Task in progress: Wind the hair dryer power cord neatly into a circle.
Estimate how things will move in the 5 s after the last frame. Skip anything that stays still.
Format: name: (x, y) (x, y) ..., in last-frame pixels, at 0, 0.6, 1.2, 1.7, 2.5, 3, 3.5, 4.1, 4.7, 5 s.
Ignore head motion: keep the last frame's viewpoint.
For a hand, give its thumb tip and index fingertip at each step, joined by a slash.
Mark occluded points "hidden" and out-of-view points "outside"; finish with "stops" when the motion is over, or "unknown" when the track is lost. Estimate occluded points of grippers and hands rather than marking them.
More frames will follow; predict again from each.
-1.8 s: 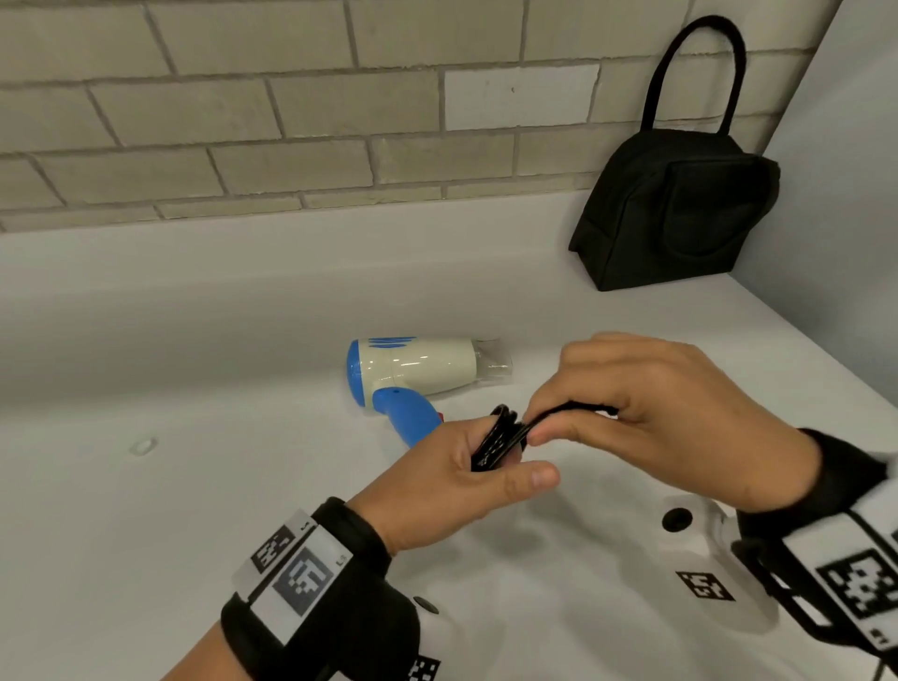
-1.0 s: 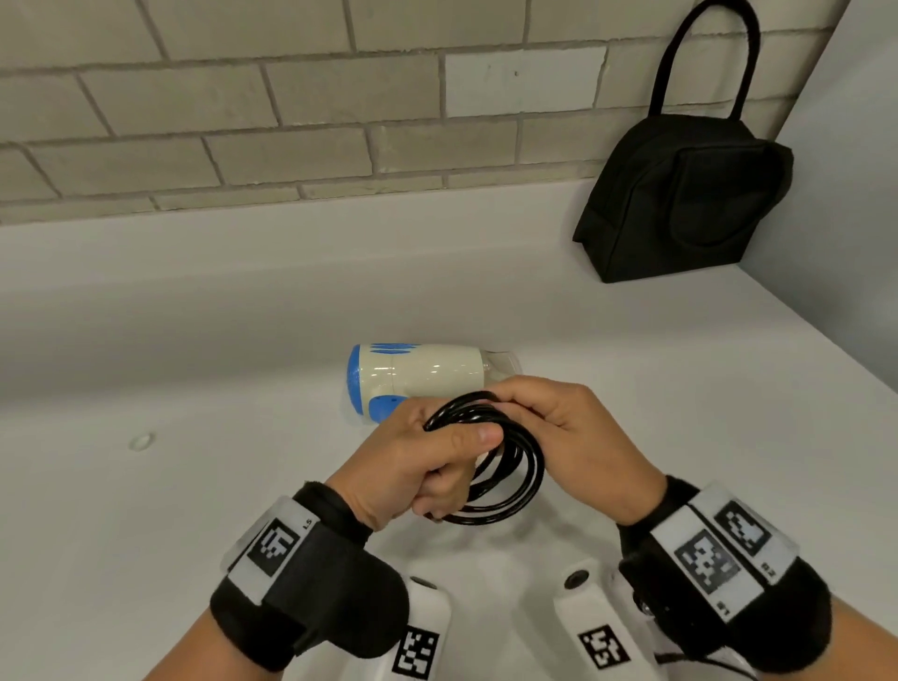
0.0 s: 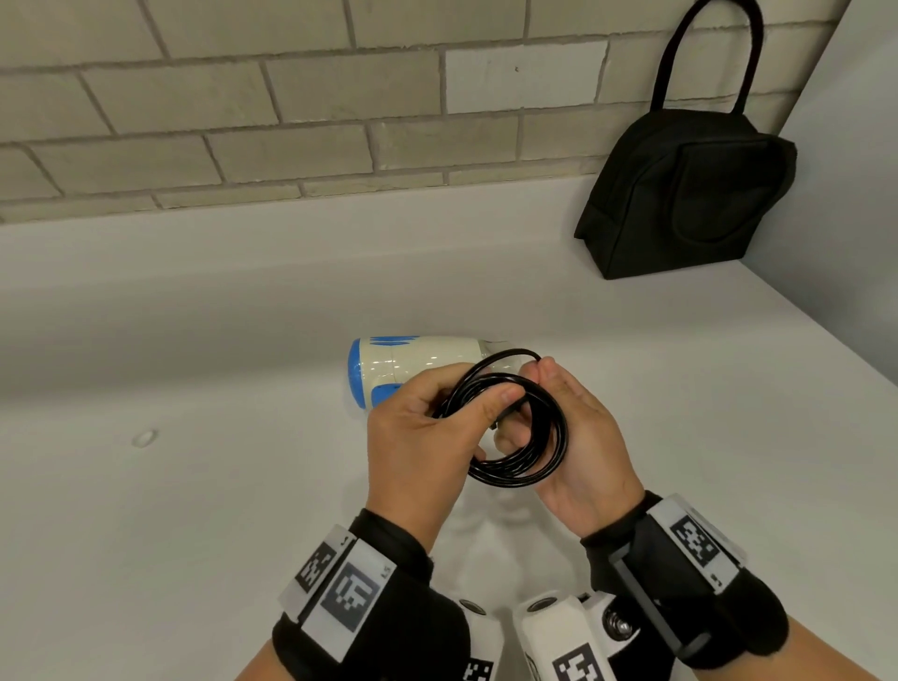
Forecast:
black power cord: (508, 427) (508, 453) (526, 476) (506, 435) (566, 457) (548, 473) (544, 462) (522, 454) (521, 471) (525, 471)
left hand: (513, 385)/(505, 372) (501, 408)/(506, 347) (515, 417)/(522, 409) (484, 378)/(491, 387) (546, 458)/(606, 401) (551, 450)/(578, 413) (542, 437)/(559, 386) (519, 438)/(544, 365) (503, 423)/(522, 409) (506, 407)/(515, 401)
right hand: (539, 357)/(525, 389) (515, 411)/(497, 413) (523, 412)/(501, 461) (542, 490)/(483, 457) (561, 307)/(523, 329) (527, 371)/(505, 363) (534, 392)/(517, 428) (515, 415)/(502, 392) (542, 507)/(533, 427) (517, 529)/(505, 422)

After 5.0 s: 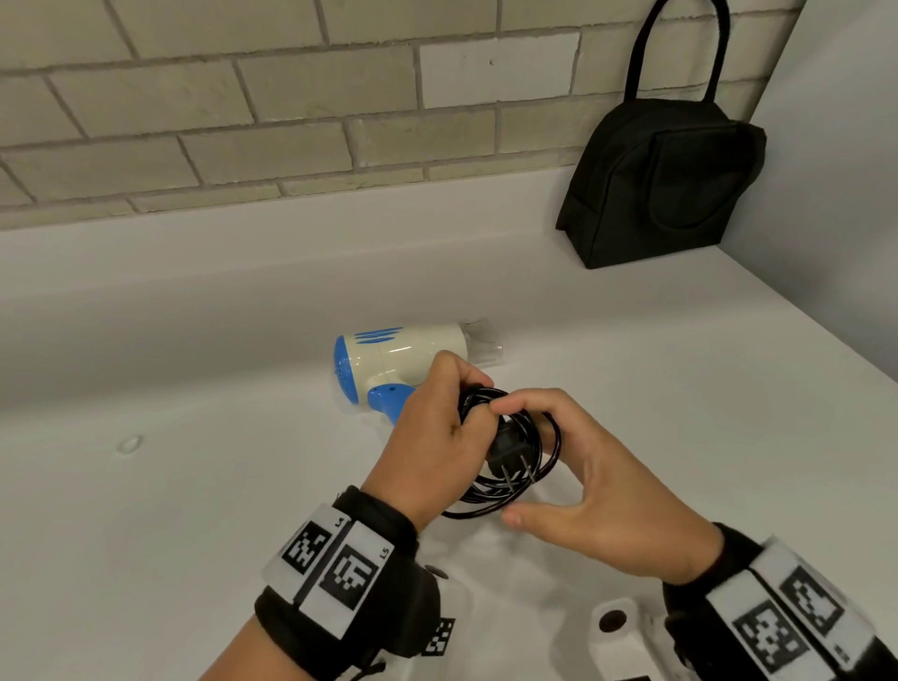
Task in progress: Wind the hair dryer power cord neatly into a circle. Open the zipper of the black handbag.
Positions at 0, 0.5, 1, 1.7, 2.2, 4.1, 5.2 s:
black power cord: (508, 454) (492, 460) (498, 458) (504, 454) (470, 461) (478, 432) (478, 432)
black handbag: (658, 181) (658, 181) (658, 181) (658, 181) (658, 181) (726, 203) (686, 345)
left hand: (489, 393)/(496, 387) (486, 416)/(496, 403) (488, 409)/(492, 394) (467, 438)/(509, 422) (466, 445)/(453, 424) (603, 324)/(577, 271) (658, 378)/(721, 306)
right hand: (502, 509)/(487, 406) (534, 490)/(535, 459) (479, 532)/(519, 449) (580, 425)/(569, 471) (516, 410)/(520, 433) (782, 189)/(748, 172) (743, 365)/(734, 376)

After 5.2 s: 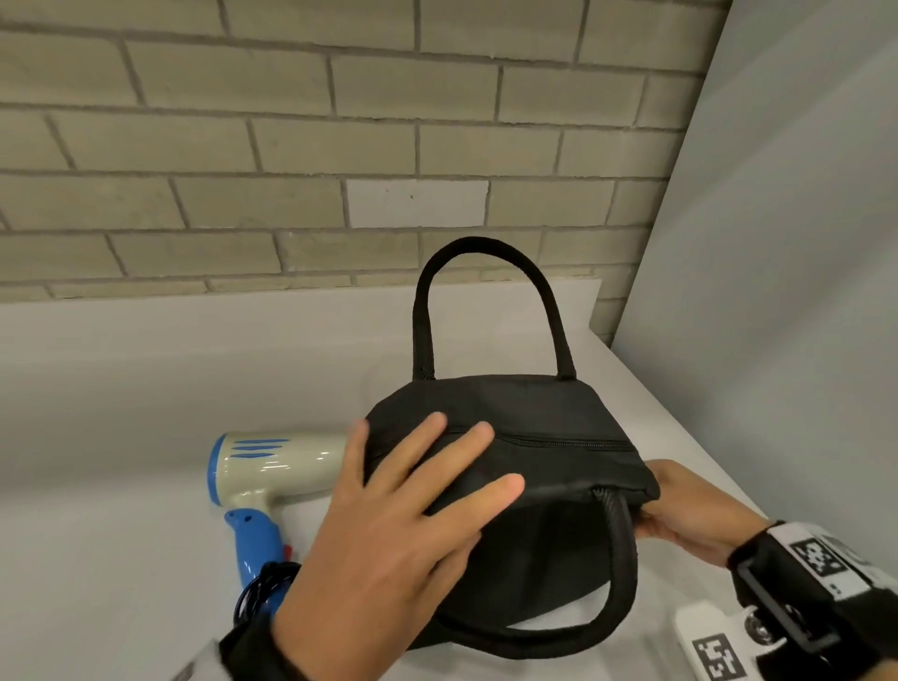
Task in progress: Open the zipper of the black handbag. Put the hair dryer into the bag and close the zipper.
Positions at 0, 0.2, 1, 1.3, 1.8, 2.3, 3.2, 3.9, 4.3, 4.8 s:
white and blue hair dryer: (278, 472) (278, 472) (278, 472) (278, 472) (278, 472) (278, 472) (278, 472) (278, 472) (278, 472) (260, 479)
black handbag: (512, 498) (506, 501) (526, 481) (546, 491) (531, 494) (536, 490) (543, 474) hidden hidden (494, 467)
left hand: (474, 539)/(525, 471) (515, 526)/(567, 492) (600, 494)/(631, 502) (574, 441)/(605, 412) (563, 399)/(560, 404) (529, 385)/(531, 397) (426, 415)/(443, 412) unknown
right hand: (605, 502)/(601, 511) (627, 501)/(626, 522) (576, 405)/(595, 433) (572, 382)/(595, 417) (562, 419)/(542, 419) (540, 420)/(542, 430) (587, 411)/(571, 399) unknown

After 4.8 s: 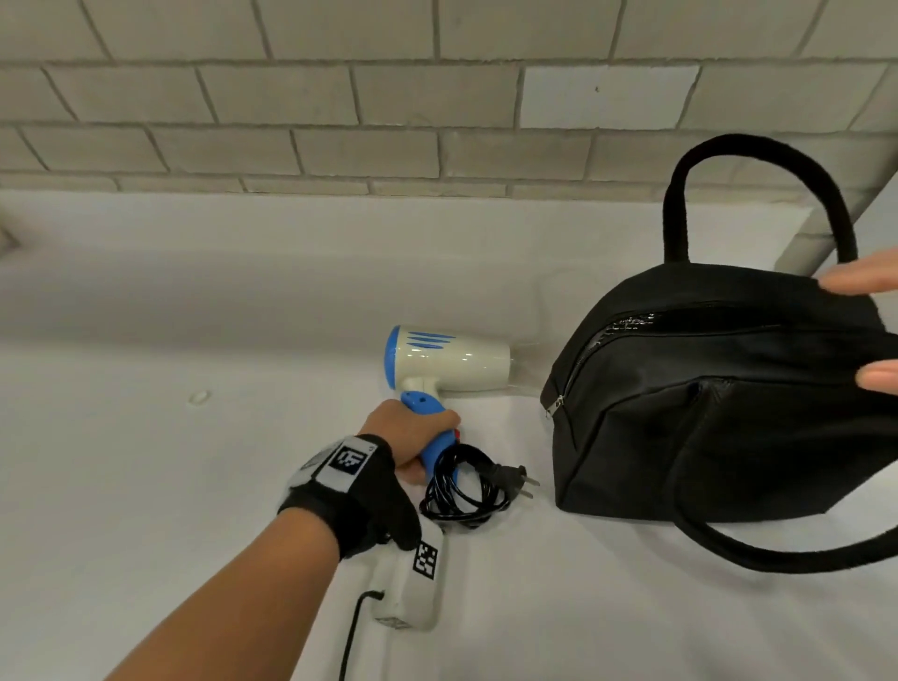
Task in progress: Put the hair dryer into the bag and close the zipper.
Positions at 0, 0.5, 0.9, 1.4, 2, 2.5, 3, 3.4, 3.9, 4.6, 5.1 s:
white and blue hair dryer: (493, 371) (437, 375) (410, 377) (405, 369) (427, 302) hidden (731, 185) (687, 296) (628, 333) (631, 315) (631, 315)
black power cord: (469, 487) (469, 487) (430, 518) (401, 533) (412, 588) outside (859, 317) hidden hidden hidden hidden
black handbag: (709, 396) (709, 396) (709, 396) (709, 396) (709, 396) (736, 404) (730, 424) (771, 405) (766, 399) (761, 388) (741, 369)

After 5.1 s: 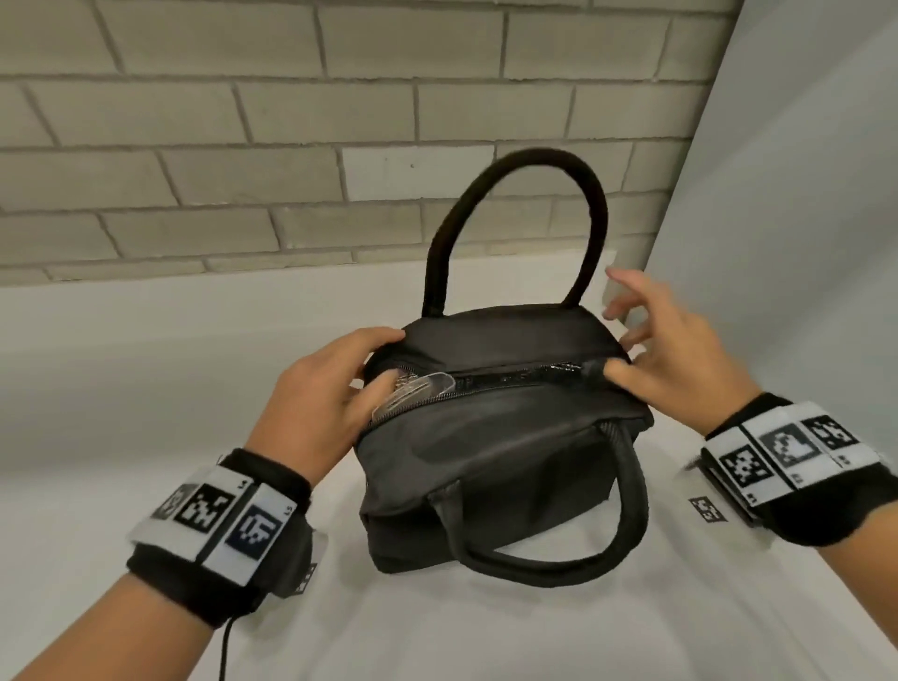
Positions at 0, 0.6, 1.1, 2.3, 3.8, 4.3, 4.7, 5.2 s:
black handbag: (498, 433) (491, 440) (494, 442) (481, 470) (468, 463) (480, 459) (480, 457) (519, 413)
left hand: (405, 364)/(406, 323) (381, 340)/(396, 322) (386, 339)/(388, 325) (353, 385)/(332, 433) (365, 407)/(350, 418) (346, 412)/(339, 426) (319, 425)/(325, 407) (474, 448)/(443, 383)
right hand: (599, 358)/(591, 276) (577, 411)/(540, 404) (566, 313)/(559, 335) (322, 440)/(344, 408) (561, 322)/(587, 341) (612, 440)/(625, 455) (644, 391)/(589, 383) (597, 393)/(610, 415)

